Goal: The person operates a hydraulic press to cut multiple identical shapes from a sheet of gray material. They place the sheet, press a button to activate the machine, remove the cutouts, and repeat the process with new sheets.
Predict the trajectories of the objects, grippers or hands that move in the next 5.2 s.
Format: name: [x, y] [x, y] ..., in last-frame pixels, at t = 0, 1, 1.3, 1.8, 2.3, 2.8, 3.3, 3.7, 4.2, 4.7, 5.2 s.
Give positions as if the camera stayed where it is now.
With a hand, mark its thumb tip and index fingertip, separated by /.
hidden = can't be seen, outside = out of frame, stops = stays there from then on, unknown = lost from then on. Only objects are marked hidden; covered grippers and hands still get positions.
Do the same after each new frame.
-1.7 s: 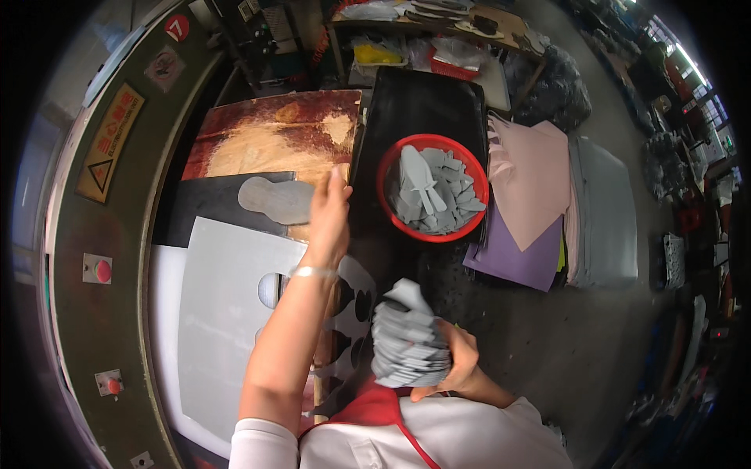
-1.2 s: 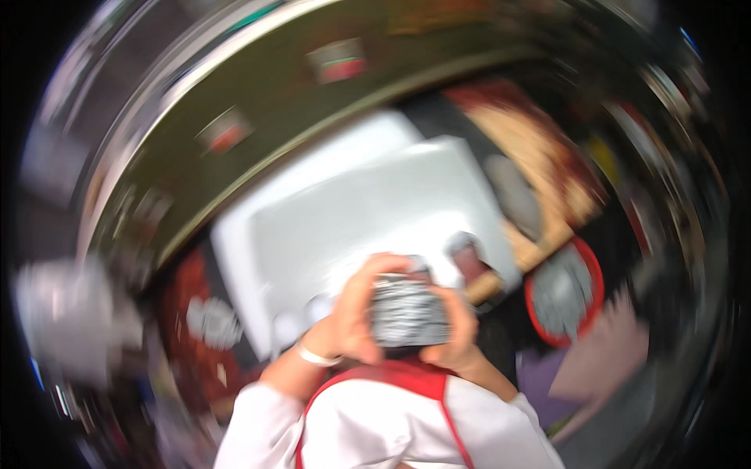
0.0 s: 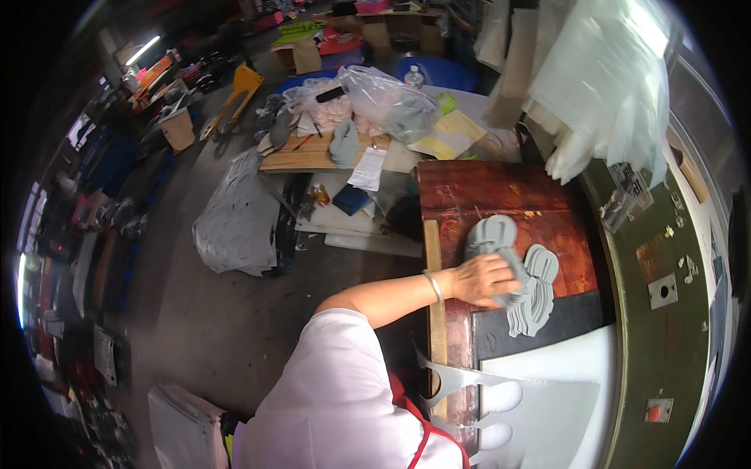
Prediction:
stack of gray cutouts: [494, 252] hidden hidden [481, 261] stops
sole-shaped cutting die: outside outside outside outside [573, 400] [583, 386] [583, 386] [583, 386] [583, 386] [581, 424] [603, 410]
gray material sheet: [534, 428] [510, 437] [502, 422] [508, 429] [522, 433] [519, 430] [530, 418] [531, 420] [523, 431] [514, 439] [522, 428]
wooden sliding press table with white cutting board: [534, 410] [534, 410] [534, 410] [534, 410] [534, 410] [508, 413] [522, 409] [516, 410] [542, 426] [546, 429] [561, 423]
left hand: [500, 311]/[519, 286] [523, 375]/[543, 367] [523, 357]/[542, 348] [536, 376]/[555, 367] [546, 354]/[558, 341] [554, 345]/[563, 336] [536, 353]/[524, 352] [538, 353]/[524, 350] [493, 363]/[478, 360] [458, 371]/[442, 377] [514, 356]/[498, 360]
right hand: [530, 467]/outside outside outside outside [533, 406]/[559, 413] [561, 435]/[571, 449] outside outside [556, 402]/[581, 405] [529, 432]/[563, 435] outside

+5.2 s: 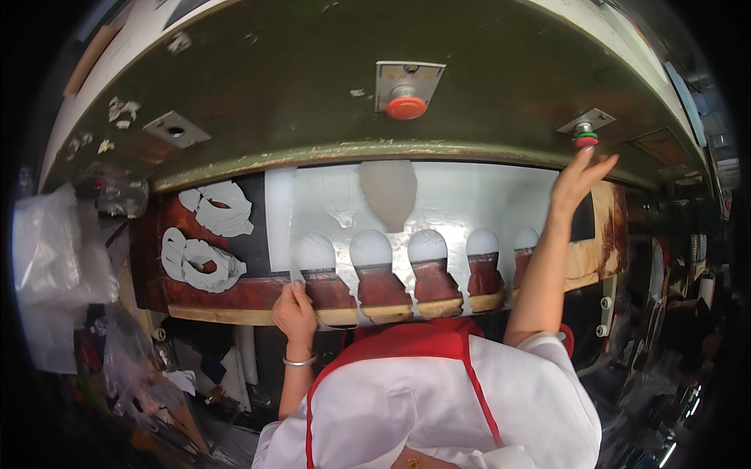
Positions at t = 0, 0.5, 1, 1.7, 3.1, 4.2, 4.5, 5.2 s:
sole-shaped cutting die: [388, 190] [388, 190] [388, 190] [453, 237] [414, 162] [491, 204] [510, 169] [510, 169]
gray material sheet: [417, 229] [404, 207] [414, 198] [420, 242] [396, 197] [399, 234] [382, 214] [390, 190]
wooden sliding press table with white cutting board: [399, 229] [412, 199] [422, 214] [407, 260] [423, 200] [417, 240] [411, 208] [422, 199]
left hand: [297, 283]/[302, 296] [285, 221]/[287, 236] [289, 260]/[290, 271] [295, 338]/[304, 342] [271, 242]/[277, 255] [291, 313]/[294, 316] [279, 255]/[282, 264] [267, 233]/[271, 246]
right hand: [574, 141]/[602, 150] [557, 167]/[588, 171] [548, 223]/[561, 219] [438, 286]/[472, 235] [545, 223]/[546, 228] [481, 232]/[525, 194] [559, 116]/[609, 127] [537, 216]/[542, 214]

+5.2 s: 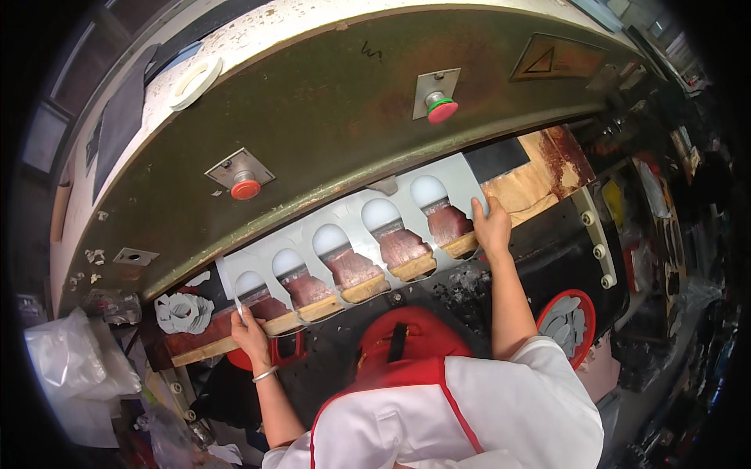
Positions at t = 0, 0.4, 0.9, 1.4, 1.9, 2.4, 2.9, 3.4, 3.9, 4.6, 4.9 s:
sole-shaped cutting die: [385, 185] [386, 224] [453, 228] [435, 183] [435, 183] [435, 183] [437, 220] [534, 237] [557, 269] stops
gray material sheet: [354, 234] [362, 263] [370, 275] [355, 258] [333, 236] [334, 209] [337, 235] [377, 295] [377, 295] [377, 295] [384, 310]
wooden sliding press table with white cutting board: [354, 240] [360, 274] [358, 281] [348, 257] [340, 239] [355, 219] [359, 241] [361, 279] stops
small bunch of gray sole-shaped cutouts: hidden hidden hidden hidden hidden hidden hidden [475, 296] [480, 286] [431, 335] [394, 285]
left hand: [243, 310]/[252, 319] [263, 353]/[272, 357] [274, 391]/[287, 397] [251, 343]/[263, 349] [222, 292]/[233, 302] [229, 296]/[235, 303] [252, 357]/[246, 350] [419, 317]/[418, 300] [499, 294]/[488, 266] [445, 360]/[457, 329] [397, 306]/[404, 282]
right hand: [476, 208]/[484, 203] [395, 252]/[417, 209] [459, 263]/[485, 227] [445, 148]/[495, 122] [414, 149]/[470, 114] [460, 197]/[464, 201] [424, 242]/[441, 210] [518, 253]/[533, 234] [538, 286]/[543, 278] [491, 335]/[485, 347] [481, 349]/[475, 350]

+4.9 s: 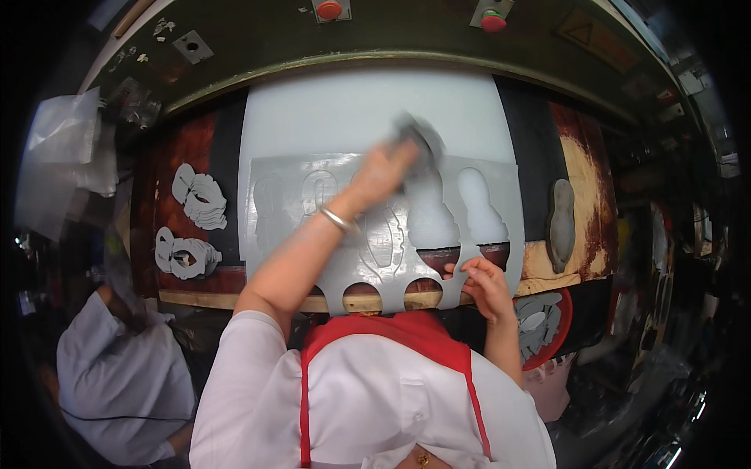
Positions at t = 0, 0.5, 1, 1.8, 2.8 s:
gray material sheet: [381, 229] [346, 233] [350, 234] [357, 231] [357, 231]
small bunch of gray sole-shaped cutouts: [417, 147] [380, 237] [372, 156] [326, 250] [302, 236]
left hand: [413, 163]/[426, 149] [371, 265]/[400, 253] [365, 165]/[364, 143] [322, 290]/[340, 264] [311, 291]/[318, 262]
right hand: [472, 270]/[466, 270] [431, 233]/[426, 263] [442, 222]/[444, 248] [371, 261]/[380, 268] [339, 258]/[346, 266]

